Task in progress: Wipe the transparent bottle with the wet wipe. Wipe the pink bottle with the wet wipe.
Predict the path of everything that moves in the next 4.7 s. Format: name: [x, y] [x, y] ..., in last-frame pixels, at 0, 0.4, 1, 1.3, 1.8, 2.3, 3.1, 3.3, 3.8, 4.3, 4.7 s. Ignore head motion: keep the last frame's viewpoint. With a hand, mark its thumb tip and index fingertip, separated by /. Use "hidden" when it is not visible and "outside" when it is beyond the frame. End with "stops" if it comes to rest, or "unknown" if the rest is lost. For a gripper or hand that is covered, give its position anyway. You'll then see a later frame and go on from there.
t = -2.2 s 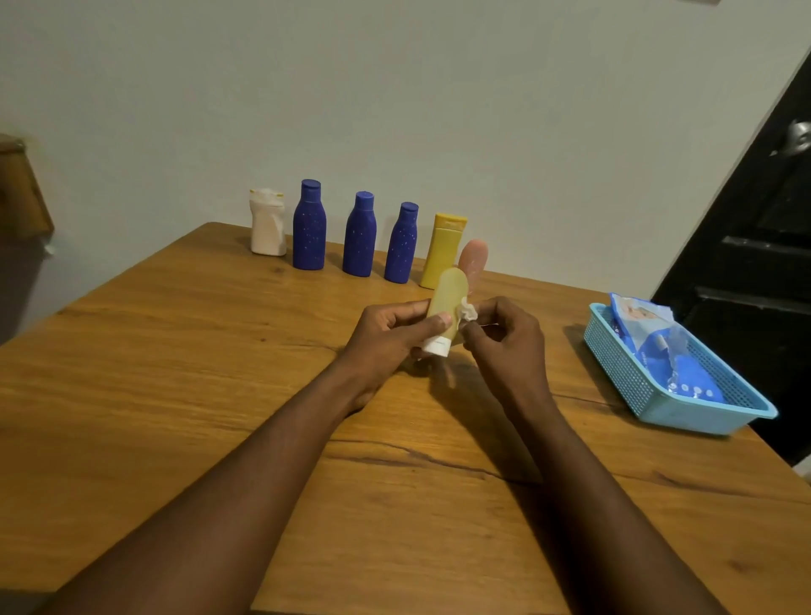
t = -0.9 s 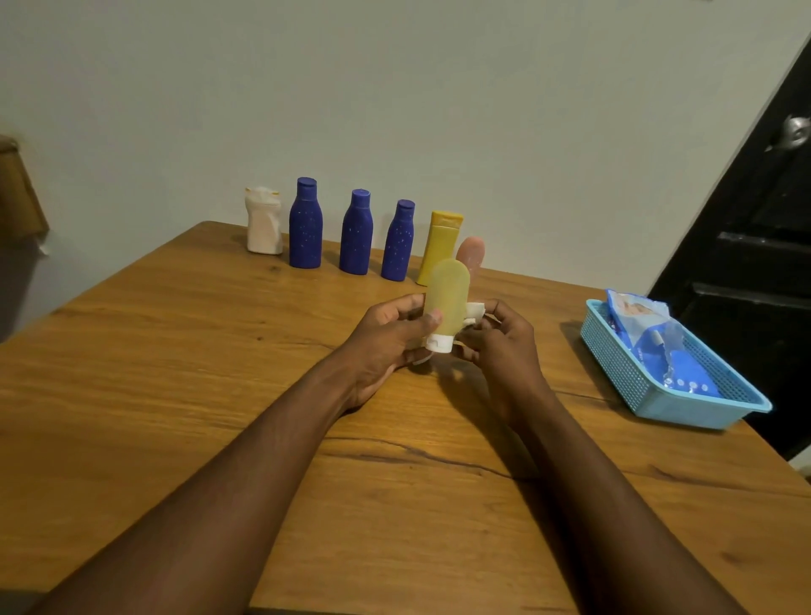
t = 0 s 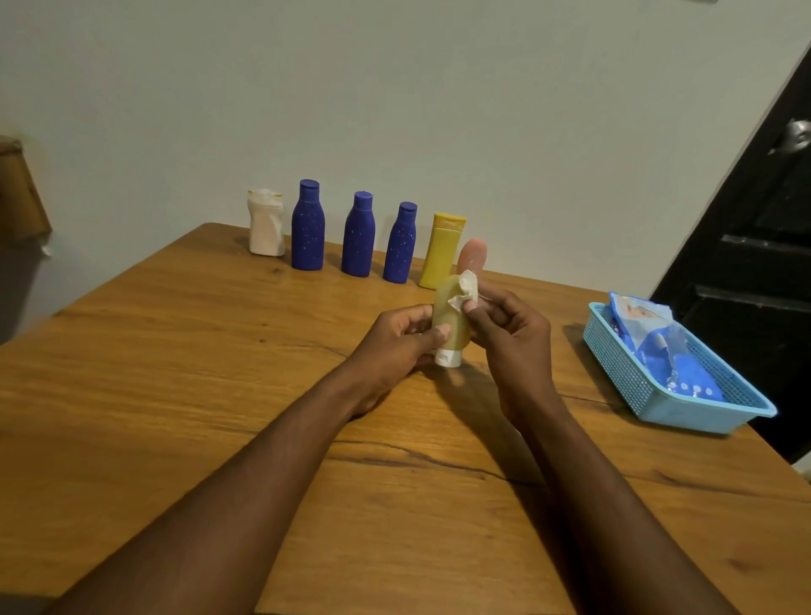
translucent pale yellow bottle with white cap: [451, 320] [430, 301] [468, 314] [523, 319] [551, 349] stops
white wet wipe: [465, 292] [445, 329] [519, 332] [577, 347] [583, 403] [591, 393] [534, 266] [528, 267] [535, 273] [566, 251] [489, 315]
pink bottle: [471, 262] [471, 262] [471, 262] [471, 262] [471, 262] [471, 262] [471, 262] [471, 275] [468, 286] [455, 305] [430, 349]
left hand: [445, 329]/[457, 315] [425, 313]/[430, 299] [466, 328]/[463, 306] [522, 330]/[520, 310] [550, 362]/[555, 341] [558, 372]/[546, 330] [494, 246]/[502, 226] [488, 245]/[486, 239] [485, 257]/[492, 248] [479, 285]/[484, 241] [452, 323]/[437, 266]
right hand: [472, 305]/[474, 282] [450, 334]/[451, 322] [530, 302]/[530, 295] [599, 328]/[583, 316] [591, 374]/[588, 374] [596, 376]/[607, 345] [551, 249]/[538, 237] [537, 254]/[532, 242] [545, 261]/[539, 249] [584, 240]/[571, 226] [480, 318]/[474, 295]

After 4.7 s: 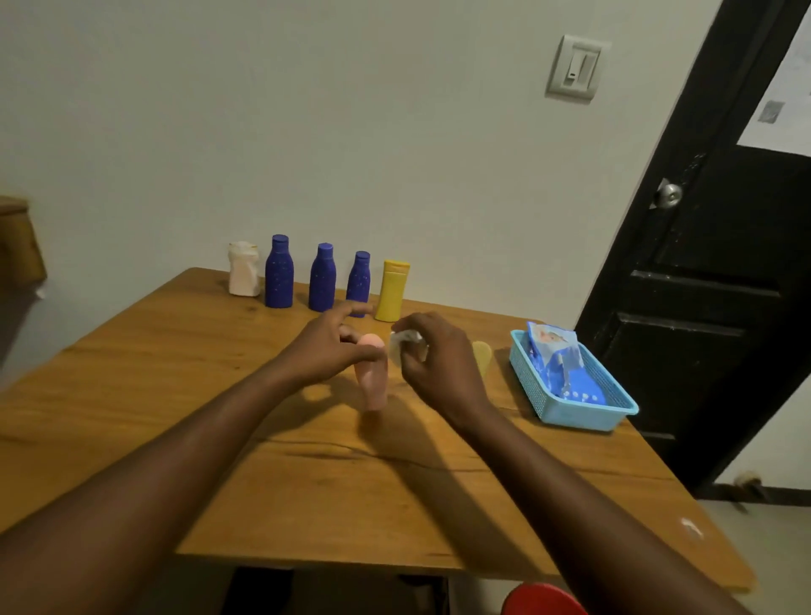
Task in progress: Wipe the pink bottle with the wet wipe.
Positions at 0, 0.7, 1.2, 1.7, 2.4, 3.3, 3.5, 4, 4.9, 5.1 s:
white wet wipe: [405, 344] [366, 357] [353, 346] [370, 339] [355, 339] [364, 338] [358, 343] [342, 364] [333, 374] [352, 365]
pink bottle: [371, 372] [356, 363] [342, 348] [348, 354] [349, 360] [353, 363] [351, 360] [345, 348] stops
left hand: [383, 350]/[374, 307] [349, 349]/[358, 335] [338, 336]/[345, 321] [341, 340]/[353, 336] [344, 342]/[361, 339] [350, 344]/[365, 339] [347, 347]/[362, 338] [334, 344]/[344, 334] [318, 341]/[333, 339] [327, 340]/[340, 333]
right hand: [399, 346]/[395, 329] [369, 373]/[364, 351] [355, 350]/[352, 341] [374, 346]/[369, 329] [358, 352]/[356, 332] [368, 341]/[362, 325] [363, 349]/[356, 333] [347, 365]/[342, 358] [339, 372]/[334, 369] [360, 357]/[355, 350]

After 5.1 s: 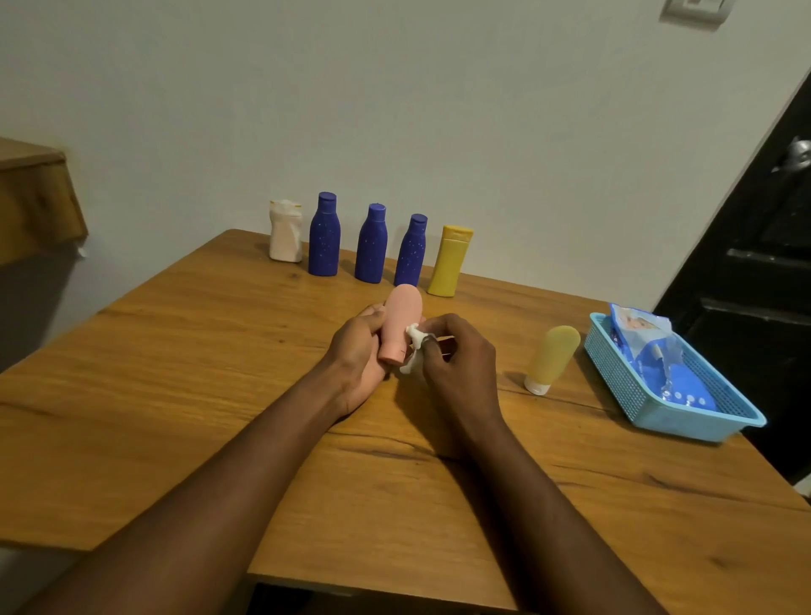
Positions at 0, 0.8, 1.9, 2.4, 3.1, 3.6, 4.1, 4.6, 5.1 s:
white wet wipe: [416, 345] [437, 341] [424, 323] [433, 316] [444, 321] [437, 312] [422, 326] [430, 310] [415, 321]
pink bottle: [399, 323] [419, 338] [406, 342] [409, 342] [417, 337] [411, 337] [403, 327] stops
left hand: [385, 314]/[400, 307] [439, 330]/[440, 324] [419, 314]/[433, 318] [419, 317]/[429, 323] [423, 317]/[432, 325] [420, 318]/[436, 318] [394, 304]/[414, 314] stops
right hand: [425, 336]/[420, 327] [452, 328]/[444, 320] [432, 325]/[427, 314] [435, 318]/[434, 302] [453, 307]/[451, 298] [436, 322]/[434, 299] [423, 330]/[425, 310] [435, 316]/[434, 300] [418, 327]/[418, 315]

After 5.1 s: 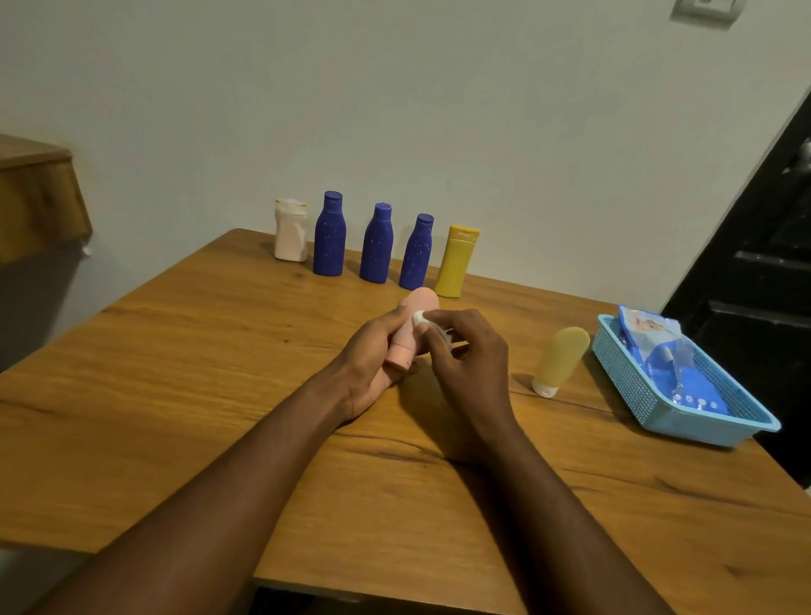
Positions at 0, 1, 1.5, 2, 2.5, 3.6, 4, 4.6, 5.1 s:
white wet wipe: [423, 321] [403, 346] [403, 344] [447, 314] [427, 320] [417, 340] [414, 351] [419, 348] [416, 340]
pink bottle: [411, 328] [405, 322] [401, 320] [417, 332] [413, 330] [399, 313] [392, 312] stops
left hand: [403, 305]/[424, 316] [396, 302]/[417, 316] [388, 304]/[409, 321] [405, 312]/[418, 318] [403, 307]/[420, 314] [409, 310]/[406, 311] [415, 313]/[392, 308] [414, 311]/[389, 299] [403, 303]/[404, 305]
right hand: [426, 327]/[426, 314] [399, 343]/[401, 342] [403, 345]/[403, 340] [452, 314]/[450, 303] [435, 322]/[433, 316] [422, 333]/[418, 330] [402, 349]/[397, 336] [405, 343]/[401, 334] [420, 331]/[423, 322]

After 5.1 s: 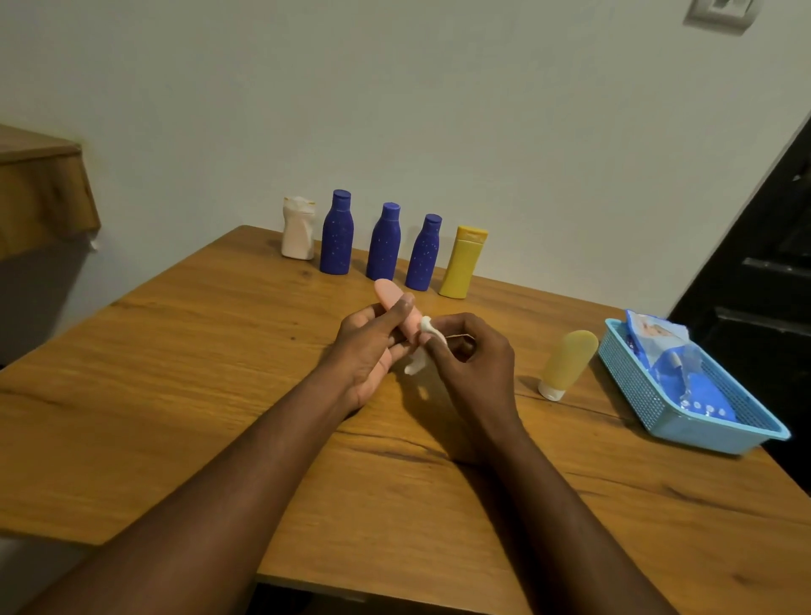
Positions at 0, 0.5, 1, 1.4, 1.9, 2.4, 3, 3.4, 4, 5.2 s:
white wet wipe: [424, 340] [417, 347] [421, 349] [430, 329] [431, 345] [423, 354] [425, 348] [410, 349] [436, 343] [444, 317]
pink bottle: [399, 309] [404, 311] [404, 311] [413, 309] [421, 310] [425, 312] [416, 315] [421, 316] [425, 325] [423, 341]
left hand: [412, 303]/[411, 305] [412, 303]/[410, 305] [414, 307]/[410, 305] [418, 314]/[416, 306] [416, 308]/[417, 297] [431, 315]/[437, 302] [401, 298]/[423, 317] [409, 303]/[426, 312] [418, 311]/[438, 319] [425, 320]/[445, 318]
right hand: [429, 331]/[431, 322] [419, 342]/[422, 332] [420, 343]/[424, 336] [442, 328]/[435, 321] [441, 330]/[438, 323] [430, 336]/[428, 330] [431, 334]/[429, 330] [412, 346]/[405, 341] [425, 345]/[420, 339] [440, 330]/[436, 308]

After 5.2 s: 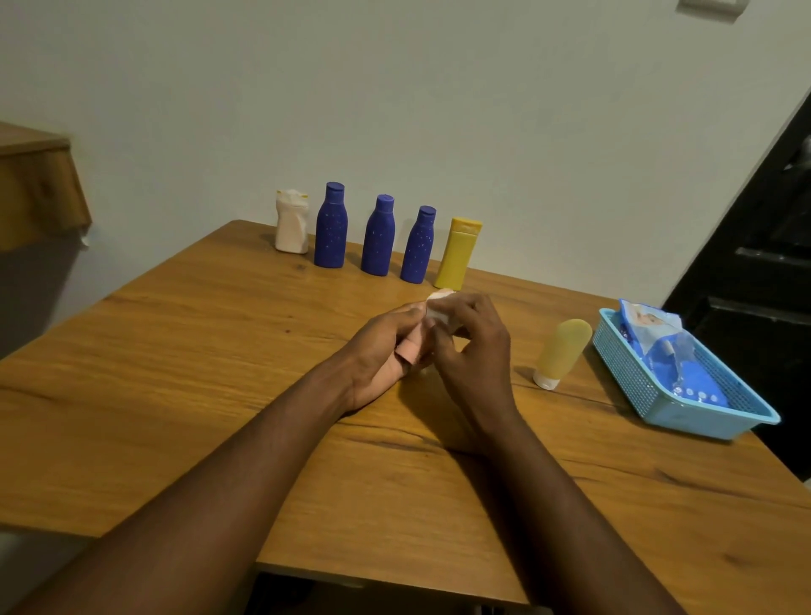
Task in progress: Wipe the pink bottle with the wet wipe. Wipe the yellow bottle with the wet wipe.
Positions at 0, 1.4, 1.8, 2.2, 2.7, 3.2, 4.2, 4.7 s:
white wet wipe: [438, 307] [468, 315] [503, 315] [552, 317] [561, 318] [564, 304] [487, 234] [488, 240]
pink bottle: [418, 332] [439, 318] [468, 323] [514, 336] [515, 341] stops
left hand: [419, 311]/[440, 309] [434, 317]/[439, 302] [459, 322]/[467, 296] [505, 332]/[518, 311] [502, 337]/[511, 313] [517, 365]/[509, 327] [453, 231]/[468, 197] [464, 234]/[464, 226]
right hand: [435, 321]/[431, 299] [466, 312]/[464, 289] [496, 308]/[493, 292] [546, 313]/[539, 296] [553, 319]/[548, 293] [553, 302]/[551, 274] [489, 234]/[487, 231] [486, 244]/[485, 240]

